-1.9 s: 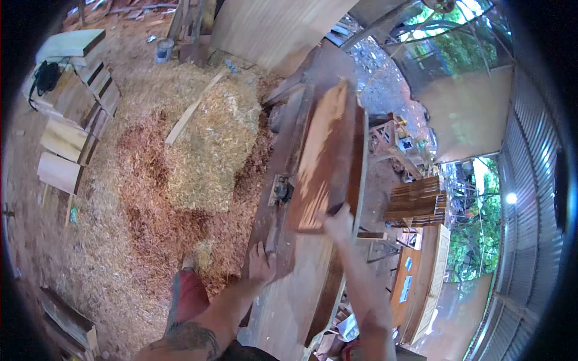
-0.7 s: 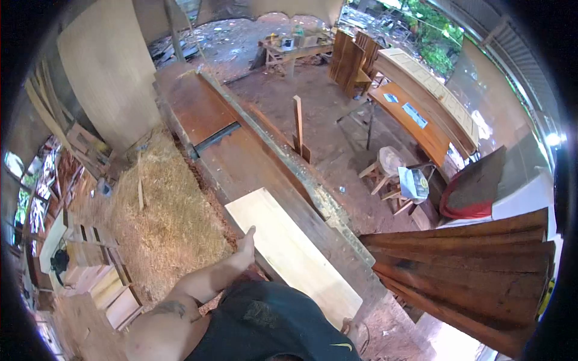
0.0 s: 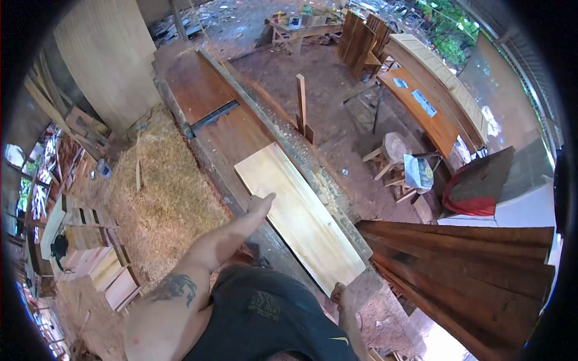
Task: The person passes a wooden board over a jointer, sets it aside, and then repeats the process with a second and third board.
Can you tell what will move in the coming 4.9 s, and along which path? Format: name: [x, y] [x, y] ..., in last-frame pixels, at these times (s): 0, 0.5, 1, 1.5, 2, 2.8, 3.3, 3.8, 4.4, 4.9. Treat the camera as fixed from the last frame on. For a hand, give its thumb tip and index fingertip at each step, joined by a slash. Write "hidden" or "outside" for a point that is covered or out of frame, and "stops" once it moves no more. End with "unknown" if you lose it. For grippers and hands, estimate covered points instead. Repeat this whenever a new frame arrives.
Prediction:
thick pale wooden board: [300, 217] [293, 207] [274, 178] [253, 148] [247, 136] [232, 125] [221, 113] [208, 101] [197, 91] [191, 85]
left hand: [273, 195]/[257, 199] [291, 188]/[277, 171] [271, 160]/[257, 144] [248, 128]/[235, 115] [242, 122]/[232, 110] [231, 108]/[220, 99] [220, 96]/[211, 88] [200, 94]/[196, 93] [208, 172]/[205, 175] [209, 173]/[205, 176]
right hand: [339, 286]/[338, 292] [338, 275]/[334, 284] [320, 251]/[320, 257] [292, 213]/[294, 220] [265, 197]/[265, 185] [242, 176]/[241, 161] [227, 155]/[227, 143] [215, 137]/[218, 129] [202, 115]/[203, 108] [196, 105]/[198, 99]

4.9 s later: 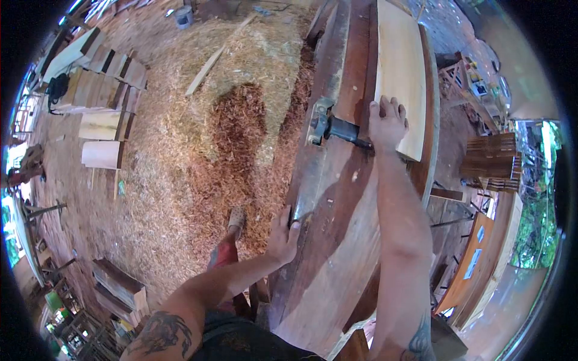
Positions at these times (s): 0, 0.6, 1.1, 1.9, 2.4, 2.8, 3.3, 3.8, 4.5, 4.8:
thick pale wooden board: [400, 72] [360, 28] [364, 26] [380, 24] [358, 76] [293, 290] outside [298, 356] [310, 347] [324, 334]
left hand: [296, 224]/[286, 207] [300, 223]/[287, 206] [302, 226]/[287, 208] [300, 225]/[286, 207] [297, 221]/[286, 205] [218, 243]/[224, 221] [326, 344]/[329, 323] [317, 355]/[325, 337] [302, 332]/[307, 313] [323, 319]/[329, 299]
right hand: [374, 104]/[384, 97] [310, 40]/[337, 30] [308, 49]/[328, 29] [375, 50]/[409, 58] [353, 180]/[400, 163] outside outside outside outside outside

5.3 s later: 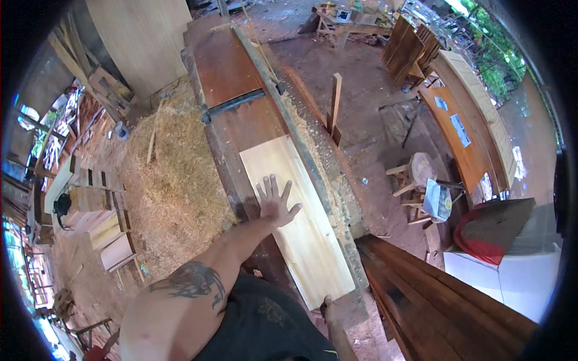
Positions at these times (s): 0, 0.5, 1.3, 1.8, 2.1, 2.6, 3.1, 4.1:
thick pale wooden board: [298, 219] [283, 185] [266, 142] [259, 130] [254, 122] [243, 102] [234, 90] [220, 72]
left hand: [300, 206]/[288, 181] [285, 167]/[272, 144] [265, 121]/[254, 104] [260, 111]/[249, 95] [256, 103]/[246, 88] unknown
right hand: [328, 294]/[318, 299] [313, 266]/[309, 282] [297, 221]/[296, 231] [259, 202]/[261, 182] [252, 185]/[257, 167] [238, 154]/[244, 138] [231, 130]/[236, 117] [220, 97]/[223, 88]

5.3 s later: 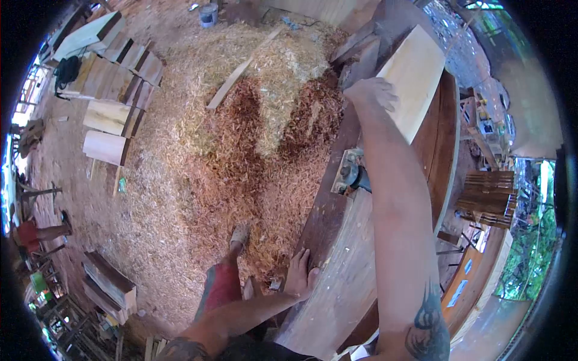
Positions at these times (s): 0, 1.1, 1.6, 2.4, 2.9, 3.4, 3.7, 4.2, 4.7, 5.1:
thick pale wooden board: [408, 81] [434, 96] [434, 94] [292, 352] outside outside outside [123, 328] [80, 293] [65, 244]
left hand: [318, 270]/[306, 252] [316, 270]/[305, 250] [316, 270]/[304, 251] [222, 295]/[226, 274] outside/[305, 351] outside/[247, 352] [186, 344]/[184, 329] [90, 282]/[92, 277] [71, 283]/[74, 281] [58, 251]/[61, 252]
right hand: [353, 92]/[387, 81] [439, 136]/[446, 125] [431, 134]/[438, 140] outside outside outside outside outside [97, 306]/[108, 298] [78, 224]/[90, 227]

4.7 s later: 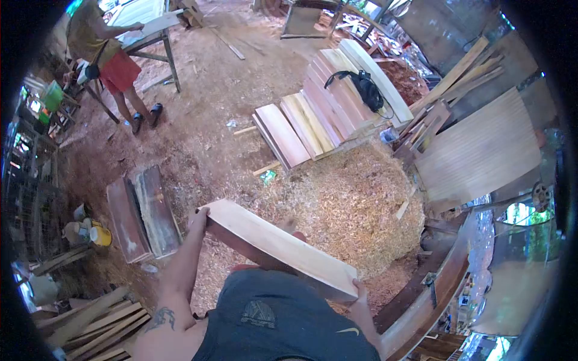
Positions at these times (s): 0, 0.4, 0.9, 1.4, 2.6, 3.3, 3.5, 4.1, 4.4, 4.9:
thick pale wooden board: [280, 248] [291, 186] [302, 130] [284, 120] [285, 129] [280, 128] stops
left hand: [208, 207]/[202, 207] [216, 161]/[207, 163] [247, 106]/[238, 109] [256, 99]/[252, 99] [257, 110]/[253, 109] [202, 178]/[198, 181] [225, 207]/[218, 207] [223, 195]/[218, 198] [222, 296]/[226, 300] [216, 292]/[219, 294]
right hand: [356, 280]/[346, 278] [350, 211]/[342, 218] [349, 171]/[340, 179] [314, 162]/[307, 165] [302, 170]/[302, 170] [305, 198]/[305, 199] [343, 171]/[342, 173] [315, 161]/[314, 162] [270, 178]/[270, 177] [244, 187]/[245, 188]

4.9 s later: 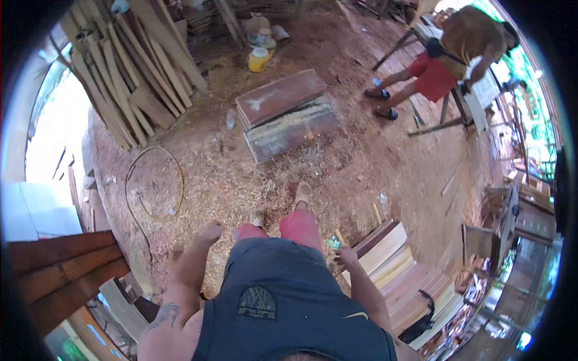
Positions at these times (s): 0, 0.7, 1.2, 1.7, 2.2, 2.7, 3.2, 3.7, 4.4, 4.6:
left hand: [224, 227]/[221, 226] [245, 208]/[241, 209] [231, 230]/[231, 235] [259, 154]/[256, 158] [235, 145]/[230, 145] [260, 168]/[253, 170] [293, 162]/[289, 157] [346, 216]/[338, 210] [385, 238]/[378, 234] [388, 242]/[381, 239]
right hand: [337, 251]/[335, 250] [352, 164]/[351, 167] [339, 172]/[340, 172] [330, 144]/[329, 149] [338, 231]/[336, 236] [322, 268]/[318, 270] [313, 291]/[310, 292] [344, 292]/[341, 292] [351, 287]/[345, 281] [348, 286]/[344, 280]

